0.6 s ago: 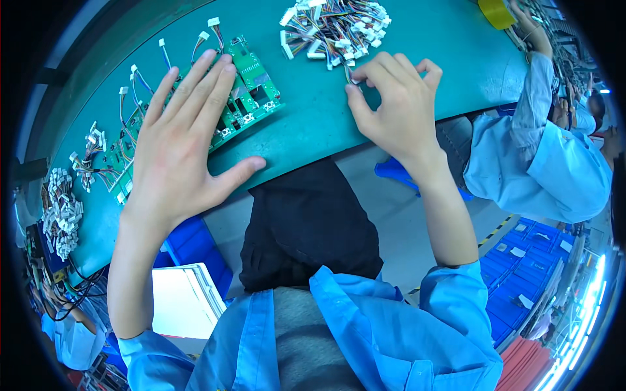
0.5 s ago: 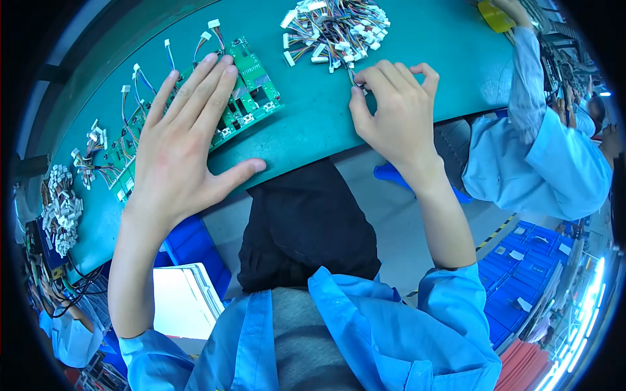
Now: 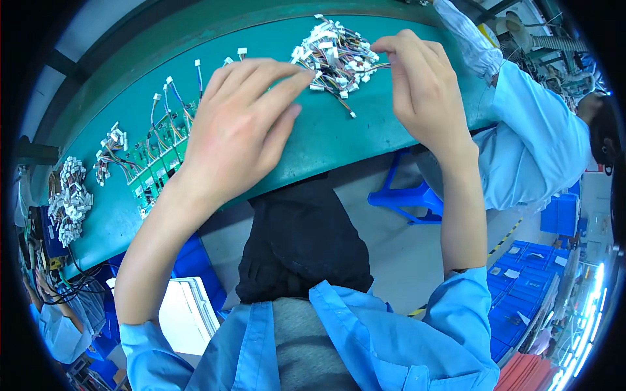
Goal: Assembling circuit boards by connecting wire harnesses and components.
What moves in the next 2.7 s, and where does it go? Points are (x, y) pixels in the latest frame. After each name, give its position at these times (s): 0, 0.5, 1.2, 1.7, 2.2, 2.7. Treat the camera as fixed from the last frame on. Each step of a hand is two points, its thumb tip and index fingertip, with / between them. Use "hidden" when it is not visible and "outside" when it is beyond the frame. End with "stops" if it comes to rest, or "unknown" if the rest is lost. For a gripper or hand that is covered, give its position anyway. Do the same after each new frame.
multicolored wire harness with white connectors: (380, 65) (330, 62) (287, 42) (297, 75) (292, 71) (290, 94)
left hand: (295, 115)/(306, 73) (288, 98)/(295, 102) (246, 83)/(252, 78) (227, 115)/(251, 97) (225, 123)/(244, 108) (225, 121)/(243, 104)
right hand: (395, 62)/(381, 47) (364, 49)/(352, 29) (266, 77)/(272, 82) (272, 83)/(275, 81) (278, 85)/(278, 85) (272, 89)/(273, 86)

